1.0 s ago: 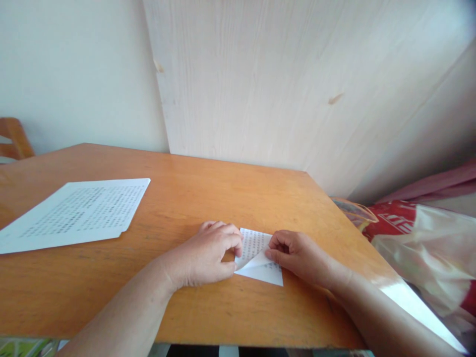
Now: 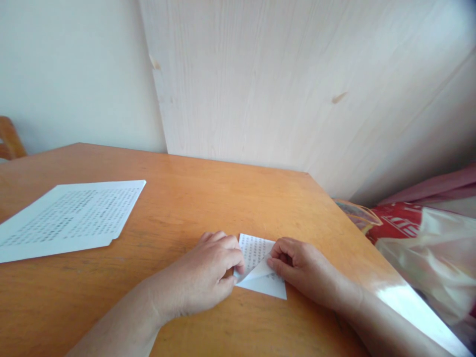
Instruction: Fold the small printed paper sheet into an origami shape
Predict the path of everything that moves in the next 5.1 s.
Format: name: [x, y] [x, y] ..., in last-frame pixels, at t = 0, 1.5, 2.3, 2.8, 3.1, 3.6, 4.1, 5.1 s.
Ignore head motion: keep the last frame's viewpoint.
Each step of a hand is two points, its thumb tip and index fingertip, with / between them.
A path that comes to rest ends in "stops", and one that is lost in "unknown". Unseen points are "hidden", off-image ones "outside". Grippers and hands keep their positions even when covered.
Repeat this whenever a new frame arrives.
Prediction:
left hand: [228, 275]/[241, 282] [234, 276]/[260, 285] [233, 275]/[256, 283] [232, 275]/[257, 283] [233, 276]/[257, 283] [230, 276]/[257, 281] [229, 278]/[257, 284] [232, 278]/[252, 288]
right hand: [275, 262]/[277, 267] [274, 261]/[278, 266] [277, 260]/[279, 266] [277, 260]/[279, 259] [279, 261]/[275, 267] [276, 273]/[270, 280] [268, 314]/[268, 272] outside/[267, 272]

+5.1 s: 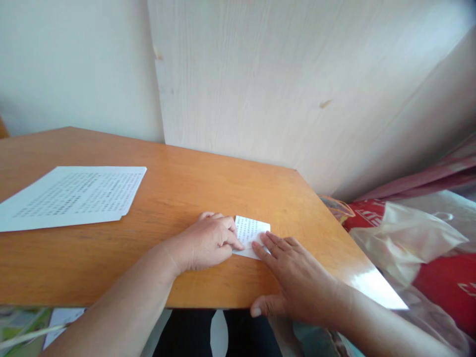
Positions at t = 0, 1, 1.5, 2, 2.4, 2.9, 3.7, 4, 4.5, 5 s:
left hand: [229, 248]/[246, 256] [250, 242]/[237, 244] [241, 246]/[230, 245] [220, 244]/[217, 246] [244, 259]/[247, 260] [248, 260]/[248, 261] [244, 259]/[248, 260] [234, 256]/[239, 260] [224, 244]/[233, 252] [231, 246]/[231, 247]
right hand: [257, 321]/[258, 245] [253, 317]/[256, 244] [253, 313]/[256, 244] [254, 314]/[256, 245] [254, 317]/[255, 246] [266, 304]/[263, 245] [260, 245]/[257, 247] [257, 248]/[257, 249] [243, 250]/[250, 250] [245, 251]/[252, 253]

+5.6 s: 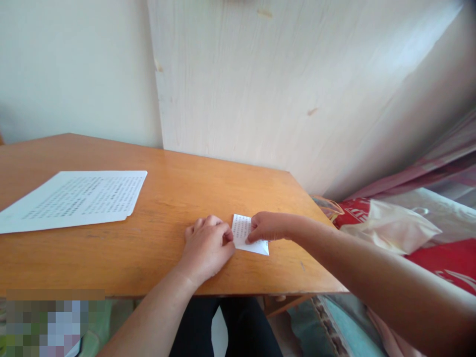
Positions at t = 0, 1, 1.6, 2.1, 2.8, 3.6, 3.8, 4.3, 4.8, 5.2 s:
small folded printed paper: [249, 235] [250, 234] [250, 234] [249, 234] [251, 236] [259, 245] [264, 249] [264, 247] [266, 232] [262, 245]
left hand: [229, 242]/[231, 241] [227, 242]/[230, 242] [226, 243]/[228, 242] [225, 243]/[229, 242] [231, 247]/[244, 244] [248, 261]/[241, 272] [251, 246]/[242, 259] [254, 226]/[248, 219] [258, 248]/[262, 249] [242, 248]/[251, 250]
right hand: [250, 244]/[257, 242] [264, 241]/[270, 239] [271, 240]/[271, 240] [274, 239]/[270, 238] [267, 230]/[258, 226] [291, 232]/[275, 234] [301, 221]/[277, 228] [272, 242]/[265, 234] [277, 242]/[276, 240] [289, 260]/[279, 243]

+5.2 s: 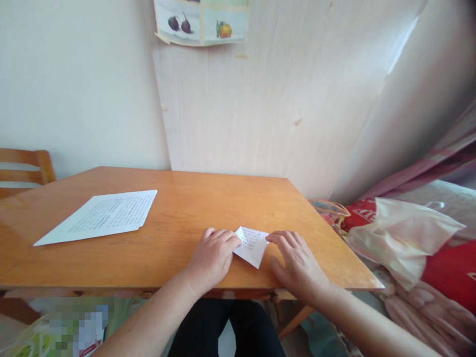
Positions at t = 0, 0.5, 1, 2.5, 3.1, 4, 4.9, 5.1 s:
small folded printed paper: [251, 246] [246, 250] [242, 247] [241, 246] [245, 244] [245, 245] [260, 248] [253, 243]
left hand: [232, 249]/[241, 251] [228, 256]/[232, 259] [224, 257]/[231, 261] [221, 254]/[228, 258] [234, 253]/[233, 260] [230, 253]/[230, 256] [219, 231]/[224, 237] [231, 231]/[238, 234]
right hand: [276, 259]/[266, 244] [262, 268]/[254, 265] [254, 255]/[257, 264] [250, 251]/[254, 257] [262, 244]/[258, 245] [266, 246]/[262, 249] [273, 260]/[276, 275] [268, 245]/[268, 259]

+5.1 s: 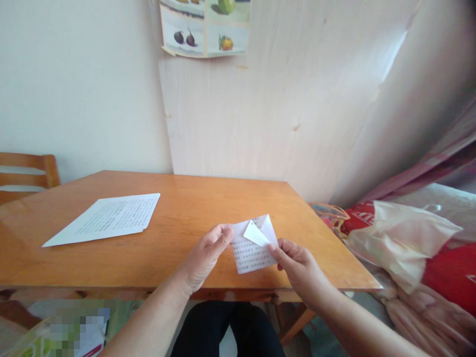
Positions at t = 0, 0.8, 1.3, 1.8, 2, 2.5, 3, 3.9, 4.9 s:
small folded printed paper: [254, 244] [245, 251] [247, 251] [247, 250] [247, 251] [251, 238] [255, 230] [257, 247] [252, 250]
left hand: [233, 232]/[240, 235] [241, 241]/[240, 237] [241, 234]/[240, 233] [243, 247]/[242, 230] [243, 246]/[242, 230] [242, 250]/[241, 228] [251, 253]/[257, 237] [252, 253]/[250, 256] [239, 262]/[241, 268]
right hand: [268, 245]/[268, 260] [263, 239]/[258, 243] [258, 244]/[262, 240] [259, 243]/[261, 237] [258, 243]/[260, 241] [263, 237]/[268, 240] [266, 235]/[270, 237] [267, 261]/[264, 261] [263, 255]/[267, 265]

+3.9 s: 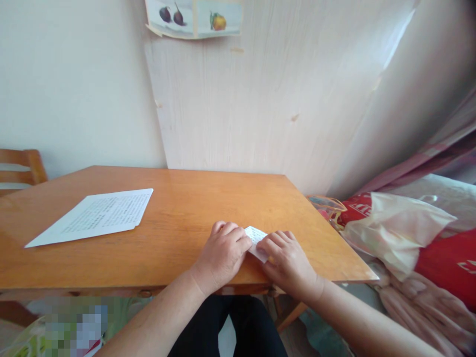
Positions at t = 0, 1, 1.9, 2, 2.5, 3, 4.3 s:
left hand: [248, 248]/[247, 252] [235, 258]/[238, 264] [243, 248]/[235, 262] [243, 247]/[235, 262] [241, 249]/[236, 261] [242, 250]/[236, 259] [241, 253]/[238, 256]
right hand: [265, 256]/[261, 256] [260, 250]/[264, 260] [273, 246]/[271, 248] [273, 246]/[272, 249] stops

